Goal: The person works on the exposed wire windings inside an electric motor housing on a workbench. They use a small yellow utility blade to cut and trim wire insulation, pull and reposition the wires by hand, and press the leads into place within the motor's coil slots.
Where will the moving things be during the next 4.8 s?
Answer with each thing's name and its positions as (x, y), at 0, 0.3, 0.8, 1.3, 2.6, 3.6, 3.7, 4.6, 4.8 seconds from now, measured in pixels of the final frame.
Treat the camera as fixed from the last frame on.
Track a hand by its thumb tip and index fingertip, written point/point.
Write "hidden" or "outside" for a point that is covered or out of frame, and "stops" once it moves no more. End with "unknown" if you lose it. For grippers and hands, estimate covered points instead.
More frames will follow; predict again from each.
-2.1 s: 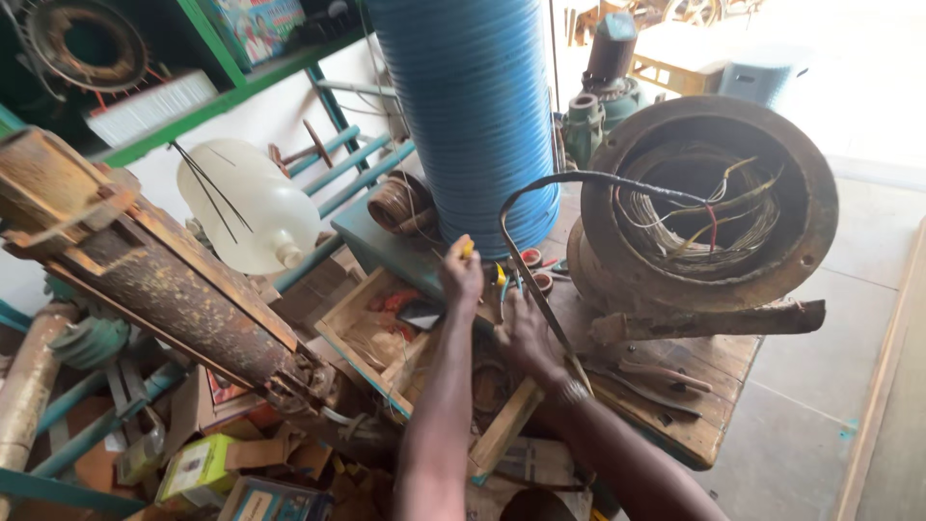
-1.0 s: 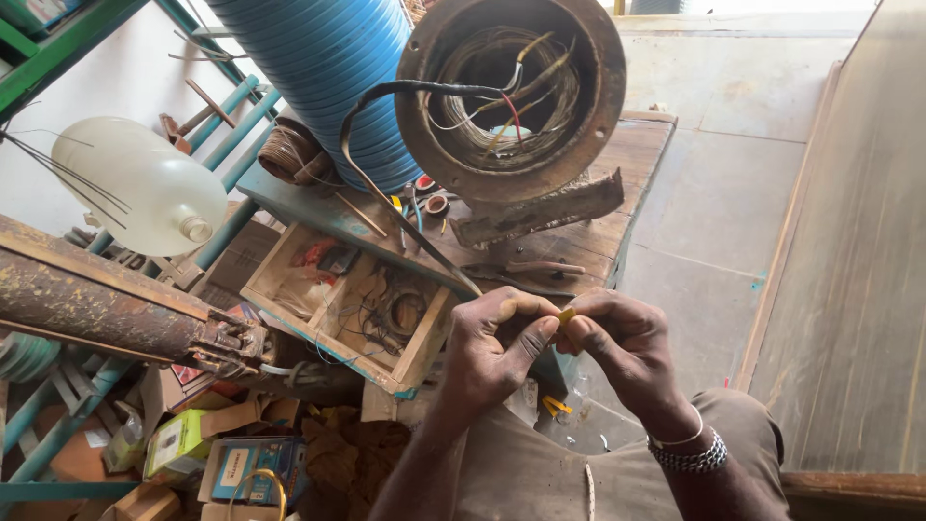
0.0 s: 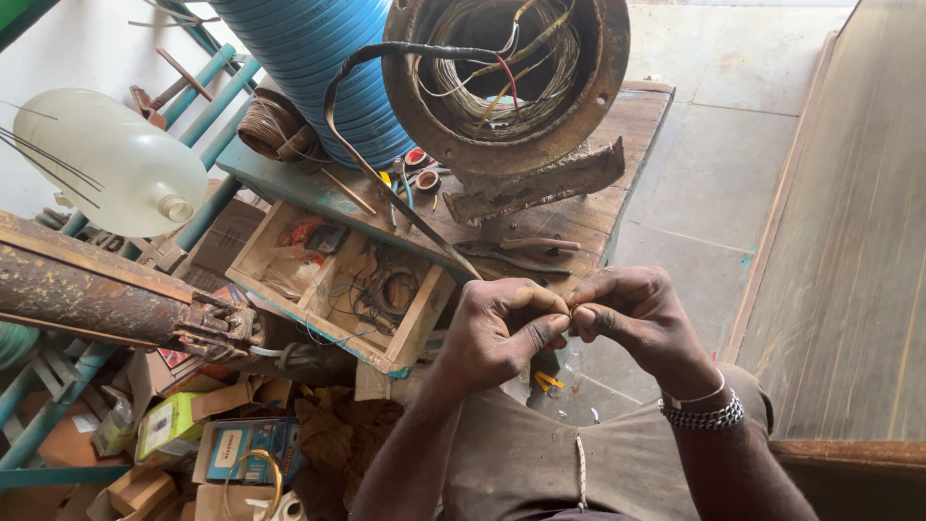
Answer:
black tape strip with yellow backing: (569, 313) (558, 318) (555, 320) (551, 320) (556, 308) (615, 316) (622, 310) (530, 116) (521, 89)
left hand: (560, 318)/(567, 316) (552, 327)/(553, 329) (543, 328)/(550, 327) (547, 327)/(549, 327) (554, 319)/(553, 313) (598, 326)/(599, 320) (596, 317)/(604, 318) (513, 114)/(522, 92) (501, 117)/(504, 94)
right hand: (586, 314)/(573, 308) (573, 323)/(561, 314) (567, 320)/(554, 311) (566, 322)/(554, 314) (563, 320)/(563, 304) (609, 316)/(604, 320) (637, 310)/(619, 308) (564, 131)/(557, 110) (545, 90)/(535, 78)

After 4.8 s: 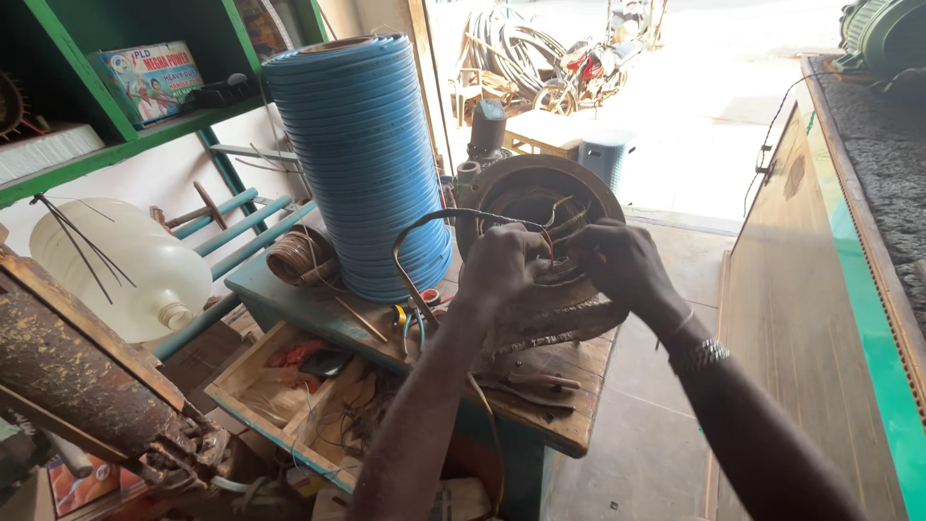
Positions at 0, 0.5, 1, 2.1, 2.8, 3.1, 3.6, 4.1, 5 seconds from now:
right hand: (576, 252)/(569, 244) (558, 242)/(549, 238) (568, 258)/(559, 246) (568, 271)/(568, 265) (547, 266)/(558, 269) (547, 269)/(557, 266) stops

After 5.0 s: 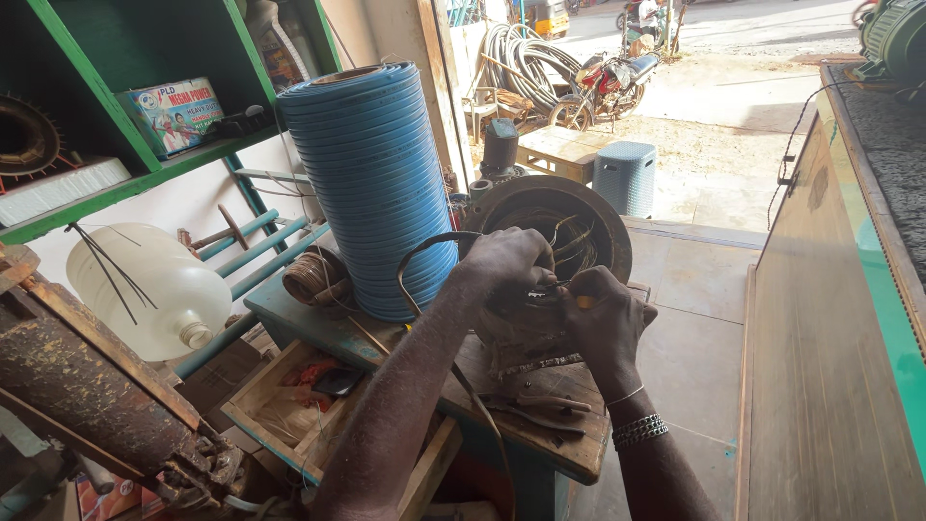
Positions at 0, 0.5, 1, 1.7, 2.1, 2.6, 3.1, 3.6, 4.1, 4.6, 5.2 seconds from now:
black tape strip with yellow backing: (569, 295) (571, 300) (564, 306) (562, 330) (566, 338) (568, 341) (573, 255) (560, 236) (569, 224) (575, 239) (587, 282)
left hand: (554, 284)/(545, 275) (552, 285)/(549, 279) (549, 275)/(544, 277) (549, 278)/(542, 275) (550, 279)/(546, 276) (561, 297)/(556, 291) (551, 304)/(549, 289) (556, 286)/(546, 286) (560, 282)/(557, 274) (553, 290)/(554, 286) (551, 277)/(551, 279)
right hand: (560, 290)/(573, 291) (556, 300)/(569, 289) (561, 316)/(572, 310) (566, 374)/(578, 377) (568, 390)/(582, 394) (575, 393)/(588, 396) (562, 229)/(578, 229) (548, 197)/(558, 193) (545, 200)/(559, 196) (589, 215)/(623, 166) (554, 291)/(559, 282)

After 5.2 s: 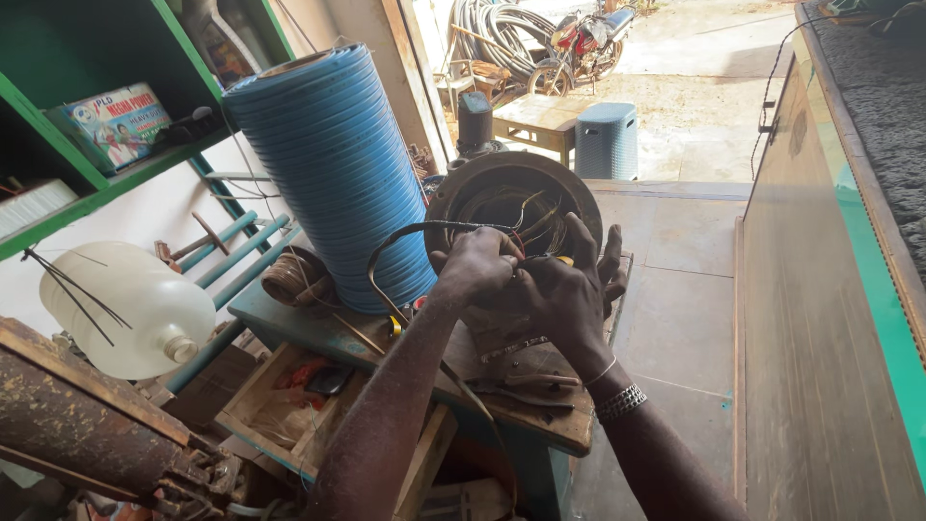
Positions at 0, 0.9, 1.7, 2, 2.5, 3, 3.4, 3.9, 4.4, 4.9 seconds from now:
black tape strip with yellow backing: (550, 260) (534, 258) (543, 230) (542, 224) (552, 205) (535, 267) (556, 266) (558, 222) (530, 265) (555, 272)
right hand: (517, 273)/(523, 262) (562, 252)/(548, 244) (526, 218)/(519, 222) (531, 207)/(526, 213) (542, 208)/(544, 181) (526, 287)/(533, 273) (554, 278)/(570, 265) (563, 216)/(581, 208) (520, 268)/(520, 268) (590, 273)/(567, 287)

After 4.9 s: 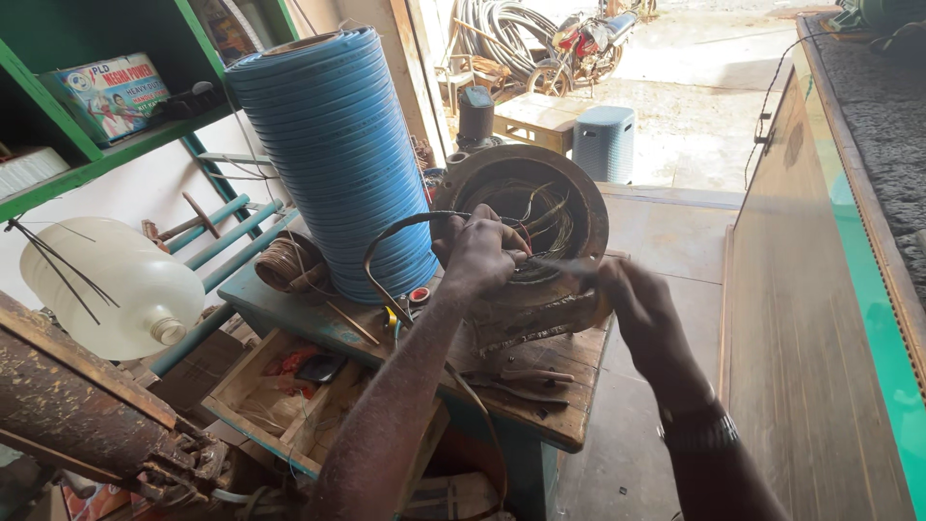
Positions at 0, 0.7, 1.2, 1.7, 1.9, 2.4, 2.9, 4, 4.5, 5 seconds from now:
black tape strip with yellow backing: (564, 266) (550, 245) (524, 208) (523, 228) (517, 234) (515, 233) (514, 239) (544, 257) (542, 266) (564, 278)
left hand: (527, 263)/(525, 258) (529, 263)/(524, 246) (533, 262)/(535, 260) (528, 262)/(532, 256) (548, 268)/(543, 254) (543, 258)/(544, 250) (543, 257)/(545, 250) (533, 252)/(531, 249) stops
right hand: (600, 269)/(575, 281) (544, 208)/(548, 225) (555, 188)/(553, 184) (550, 250)/(540, 234) (544, 257)/(531, 239) (530, 253)/(524, 239) (535, 248)/(522, 241) (547, 263)/(560, 256) (581, 246)/(592, 247) (583, 298)/(578, 300)

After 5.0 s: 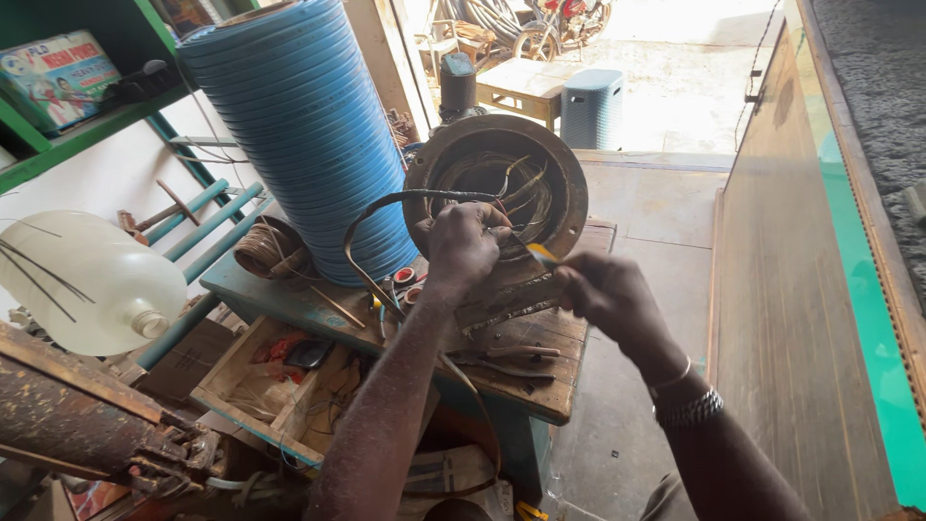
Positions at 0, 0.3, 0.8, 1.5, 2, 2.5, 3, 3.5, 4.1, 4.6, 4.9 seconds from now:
black tape strip with yellow backing: (540, 253) (541, 276) (522, 257) (566, 256) (530, 209) (533, 208) (522, 232) (528, 221) (527, 221) (523, 250) (529, 243)
right hand: (560, 273)/(555, 276) (579, 290)/(563, 313) (519, 267)/(540, 262) (573, 231)/(543, 217) (526, 178)/(527, 193) (530, 174)/(534, 197) (529, 247)/(537, 227) (527, 203)/(531, 211) (515, 221)/(521, 211) (516, 230)/(517, 237) (550, 256)/(563, 270)

